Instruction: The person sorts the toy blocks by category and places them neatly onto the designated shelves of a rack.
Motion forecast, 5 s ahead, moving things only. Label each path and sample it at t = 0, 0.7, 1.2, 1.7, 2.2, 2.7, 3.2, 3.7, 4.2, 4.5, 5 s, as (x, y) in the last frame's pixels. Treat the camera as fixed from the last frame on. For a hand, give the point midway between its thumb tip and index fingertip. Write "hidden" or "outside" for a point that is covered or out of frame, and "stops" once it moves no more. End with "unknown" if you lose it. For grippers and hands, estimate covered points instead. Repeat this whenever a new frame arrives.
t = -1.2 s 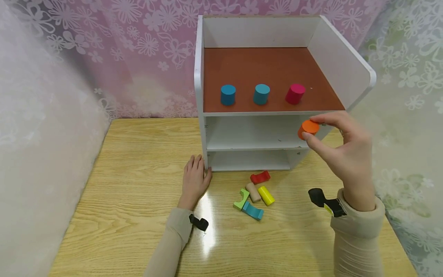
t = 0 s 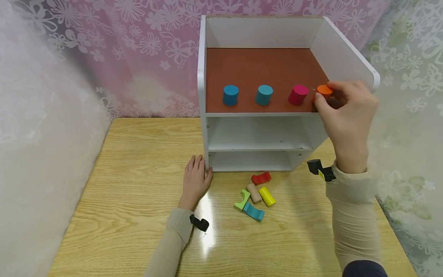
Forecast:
right hand: (326, 90) (331, 91) (335, 89) (340, 105) (314, 139) (297, 163) (283, 174) (271, 176) (266, 178) stops

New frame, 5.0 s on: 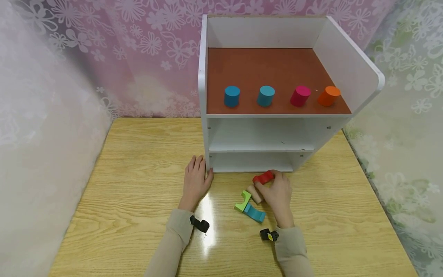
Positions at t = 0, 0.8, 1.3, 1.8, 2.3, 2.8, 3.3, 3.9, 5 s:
red arch block: (264, 178) (264, 173) (262, 168) (248, 152) (234, 143) (228, 139) stops
right hand: (268, 177) (268, 174) (266, 169) (254, 153) (238, 143) (231, 139) (233, 135) (242, 137) (253, 170)

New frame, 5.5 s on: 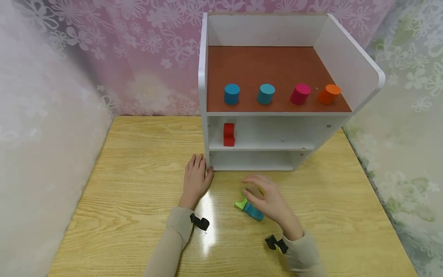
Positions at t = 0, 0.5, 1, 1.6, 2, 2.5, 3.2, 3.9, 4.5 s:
lime green arch block: (242, 203) (242, 203) (244, 200) (244, 200) (244, 199) (243, 199) (244, 196) (255, 182) (256, 169)
right hand: (246, 188) (244, 199) (247, 200) (245, 198) (245, 198) (245, 197) (245, 196) (256, 182) (261, 170)

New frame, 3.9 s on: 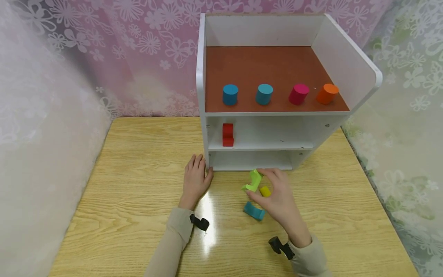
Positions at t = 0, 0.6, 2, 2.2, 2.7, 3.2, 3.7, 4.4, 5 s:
lime green arch block: (254, 182) (255, 169) (259, 136) stops
right hand: (256, 182) (260, 170) (266, 137) (269, 137) (269, 137) (270, 136) (273, 138) (272, 163) (259, 193)

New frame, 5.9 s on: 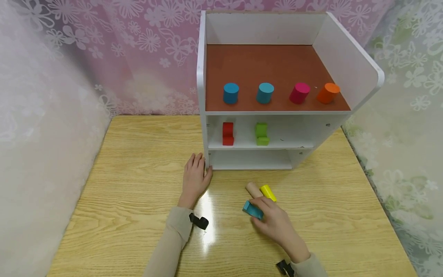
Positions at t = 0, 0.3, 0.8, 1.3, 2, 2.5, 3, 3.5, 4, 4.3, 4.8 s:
teal arch block: (253, 210) (252, 210) (249, 214) (252, 213) (252, 213) (254, 212) (256, 206) (263, 194) (278, 171) (286, 152) (290, 136)
right hand: (255, 209) (254, 208) (249, 212) (254, 212) (254, 211) (258, 212) (260, 206) (267, 194) (284, 172) (291, 154) (294, 137)

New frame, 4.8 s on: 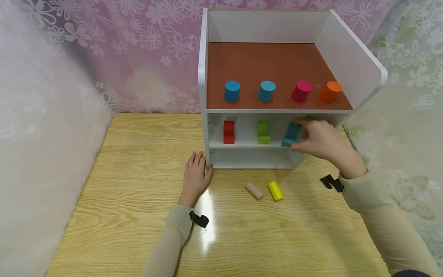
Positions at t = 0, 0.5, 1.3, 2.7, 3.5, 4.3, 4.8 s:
right hand: (296, 136) (296, 133) (302, 128) (272, 181) (255, 185) (254, 187) (252, 184)

